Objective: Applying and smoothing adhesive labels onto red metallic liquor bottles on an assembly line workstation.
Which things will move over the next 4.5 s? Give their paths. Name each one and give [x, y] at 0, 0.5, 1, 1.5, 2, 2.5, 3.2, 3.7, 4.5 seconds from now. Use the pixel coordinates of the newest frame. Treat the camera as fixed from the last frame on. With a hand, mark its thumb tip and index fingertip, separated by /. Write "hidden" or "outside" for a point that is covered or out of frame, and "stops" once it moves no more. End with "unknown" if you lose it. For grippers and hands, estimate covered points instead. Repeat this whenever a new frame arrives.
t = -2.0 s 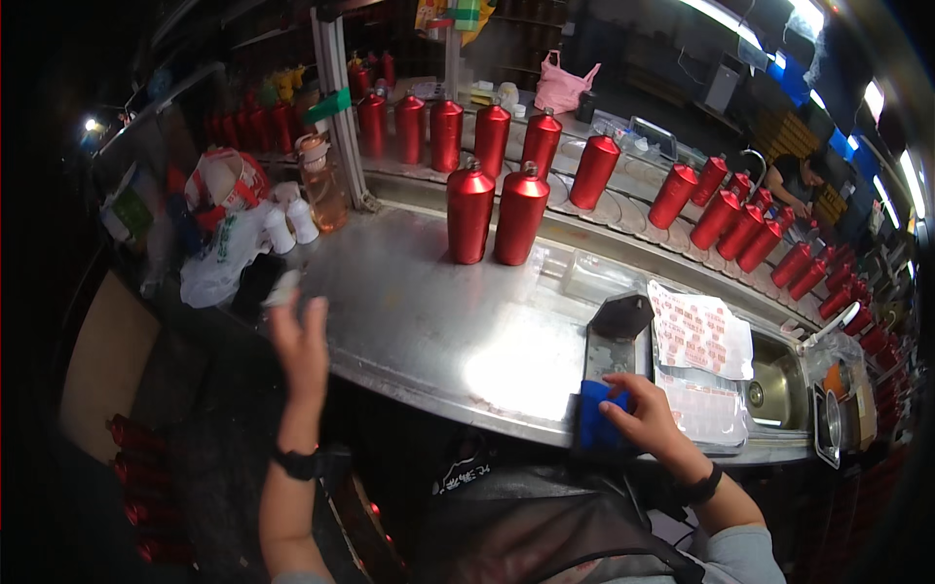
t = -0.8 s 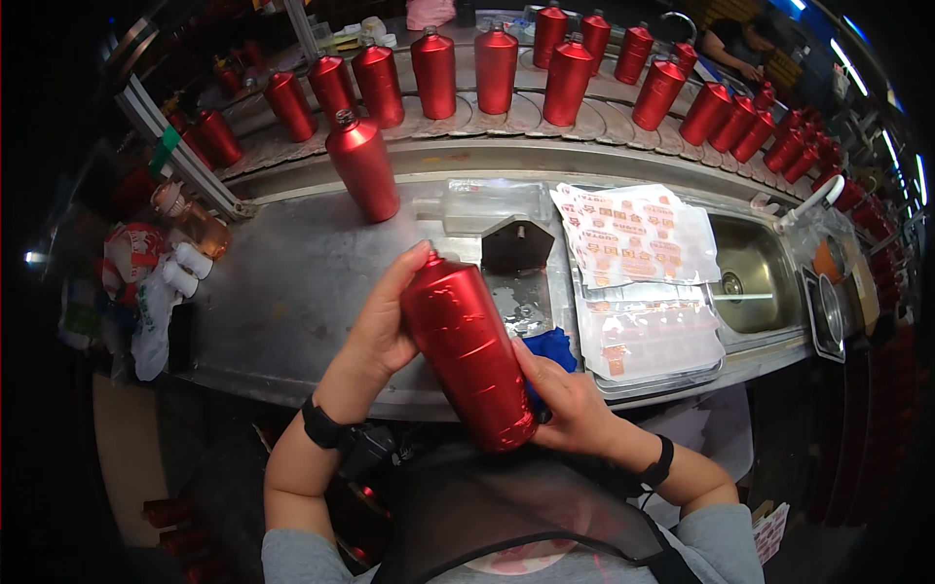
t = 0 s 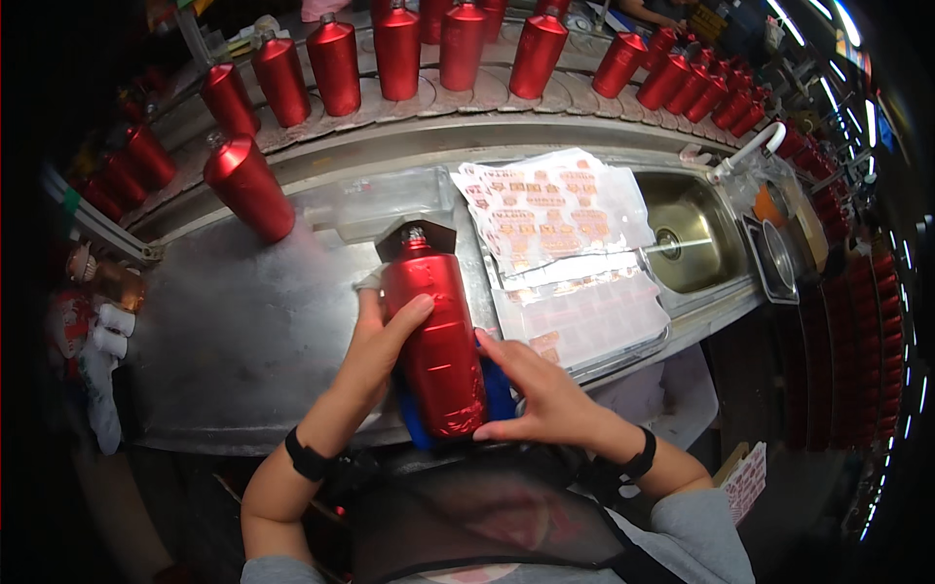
red metallic bottle: [435, 339] [445, 347] [451, 355] [460, 370] [457, 373] [446, 361] [426, 348] [421, 336] [421, 331]
large gold-lettered label: hidden hidden [632, 232] [668, 259] [658, 272] [441, 340] [424, 322] [423, 317] [421, 315]
blue scraper card: hidden [616, 302] [649, 264] [681, 298] [663, 316] [533, 339] [478, 309] [487, 340] hidden
left hand: [429, 302]/[397, 267] [454, 367]/[409, 305] [458, 377]/[416, 321] [470, 389]/[424, 327] [456, 386]/[403, 320] [412, 358]/[396, 317] [427, 342]/[388, 293] [418, 339]/[379, 291] [415, 337]/[380, 290]
right hand: [483, 425]/[484, 329] [611, 261]/[607, 253] [643, 231]/[649, 236] [670, 278]/[678, 277] [642, 274]/[650, 271] [472, 307]/[470, 289] [422, 283]/[429, 268] [439, 297]/[450, 268] [436, 299]/[449, 264]

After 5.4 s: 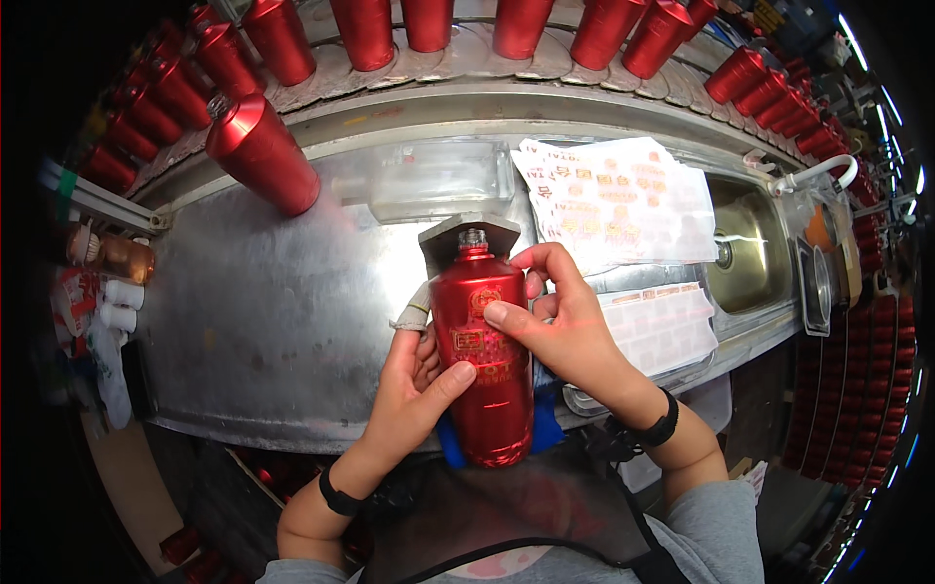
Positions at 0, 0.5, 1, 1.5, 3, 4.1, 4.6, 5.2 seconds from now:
large gold-lettered label: [484, 342] [485, 342] [489, 340] [490, 337] [496, 323] [501, 319] [501, 319] [486, 321]
blue scraper card: hidden hidden hidden hidden [566, 397] [578, 399] [568, 406] [576, 310]
right hand: [488, 312]/[517, 272] [485, 308]/[518, 273] [510, 282]/[519, 260] [513, 279]/[520, 257] [518, 330]/[528, 282] [535, 336]/[532, 288] [517, 349]/[534, 285] [578, 308]/[592, 255]

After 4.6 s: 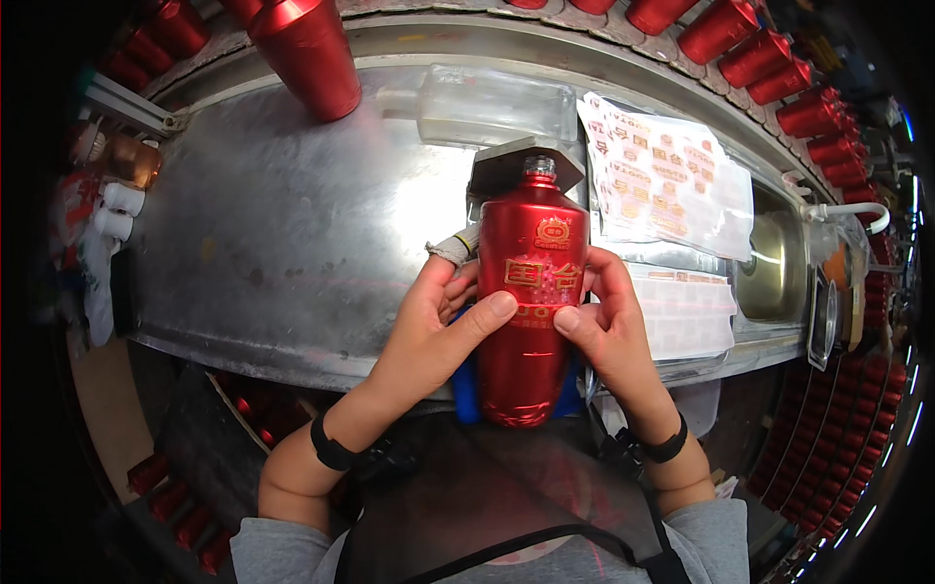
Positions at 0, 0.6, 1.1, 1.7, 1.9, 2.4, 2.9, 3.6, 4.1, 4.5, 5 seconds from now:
blue scraper card: [590, 378] [617, 282] [638, 189] [580, 258] [544, 354] [611, 263] [589, 291] [605, 280] [572, 326] [569, 328] [569, 341]
left hand: [508, 298]/[488, 235] [533, 321]/[492, 230] [534, 320]/[491, 230] [523, 321]/[486, 230] [490, 305]/[471, 229] [500, 299]/[475, 223] [511, 271]/[482, 198] [515, 263]/[479, 170] [545, 206]/[521, 162] [503, 236]/[498, 174] [532, 303]/[530, 243]
right hand: [551, 310]/[573, 249] [621, 279]/[641, 231] [606, 190]/[625, 156] [586, 270]/[581, 237] [561, 376]/[551, 365] [599, 259]/[611, 245] [595, 271]/[615, 259] [604, 264]/[617, 253] [552, 265]/[579, 272] [547, 267]/[575, 272] [570, 272]/[576, 284]

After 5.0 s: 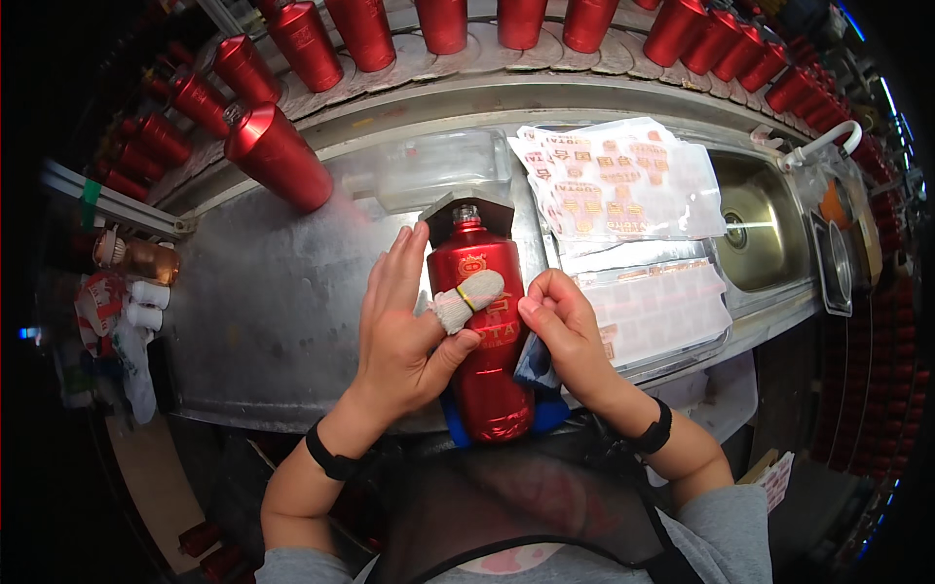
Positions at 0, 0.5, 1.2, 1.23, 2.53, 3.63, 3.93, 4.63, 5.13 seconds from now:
blue scraper card: [536, 361] [544, 365] [539, 372] [539, 373] [536, 373] [550, 337] [518, 341] [520, 378] [513, 386]
left hand: [478, 333]/[475, 284] [493, 365]/[486, 331] [474, 334]/[476, 294] [468, 337]/[472, 296] [486, 370]/[477, 330] [452, 381]/[451, 338] [431, 370]/[424, 330] [473, 347]/[467, 318] [494, 336]/[487, 299]
right hand: [522, 300]/[532, 309] [523, 309]/[534, 309] [516, 310]/[535, 305] [515, 309]/[534, 305] [517, 315]/[530, 302] [546, 326]/[564, 299] [532, 348]/[534, 329] [530, 387]/[522, 377] [516, 396]/[514, 390]

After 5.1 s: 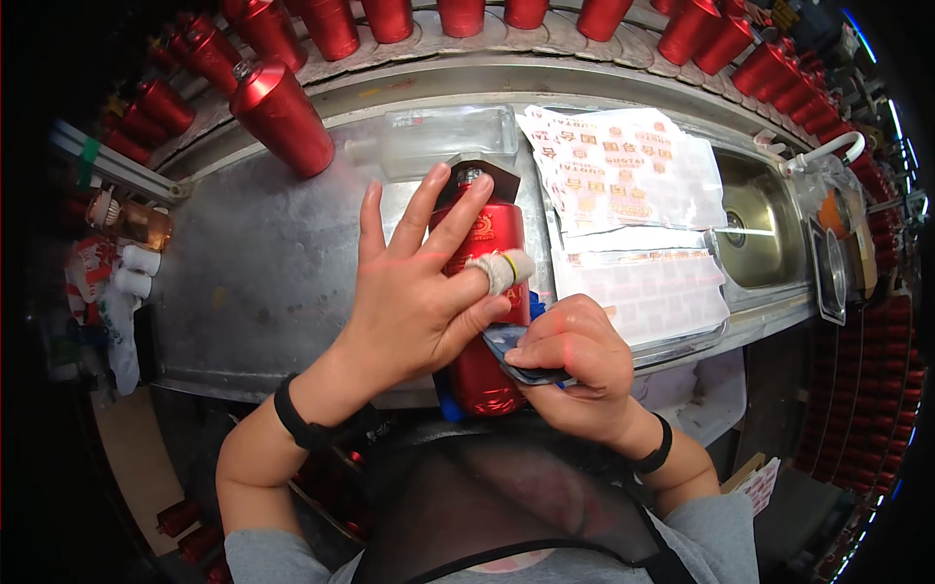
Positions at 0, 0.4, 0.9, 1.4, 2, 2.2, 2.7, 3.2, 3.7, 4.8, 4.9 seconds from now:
small square-seal label: hidden hidden hidden hidden hidden hidden [612, 273] [544, 348] [491, 348] stops
blue scraper card: [520, 355] [521, 353] [499, 251] [541, 367] [645, 330] [654, 316] [659, 285] [620, 347] [549, 436] [553, 429] [553, 428]
left hand: [503, 300]/[495, 263] [472, 305]/[484, 267] [413, 260]/[420, 216] [407, 302]/[416, 250] [381, 320]/[384, 275] [390, 314]/[392, 273] [390, 317]/[390, 277] [391, 319]/[389, 266] [493, 367]/[438, 281] [482, 363]/[436, 283] [481, 363]/[435, 283]
right hand: [521, 367]/[522, 358] [519, 364]/[521, 355] [505, 264]/[495, 244] [555, 368]/[553, 351] [617, 287]/[639, 271] [627, 267]/[635, 248] [620, 258]/[625, 249] [580, 341]/[586, 337] [510, 365]/[526, 368] [499, 367]/[540, 344] unknown

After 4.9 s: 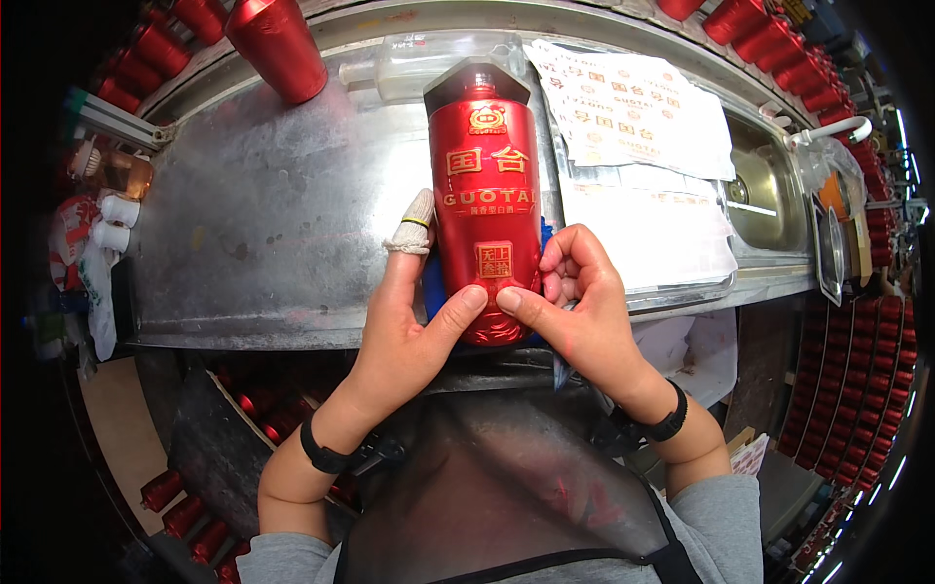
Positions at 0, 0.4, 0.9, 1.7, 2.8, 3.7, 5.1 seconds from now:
blue scraper card: [560, 368] [561, 365] [567, 362] hidden [575, 365] [609, 267] [485, 335]
left hand: [480, 287]/[429, 198] [492, 279]/[433, 189] [492, 275]/[432, 184] [493, 239]/[456, 168] [479, 295]/[435, 202] [504, 270]/[440, 178] [457, 266]/[444, 203]

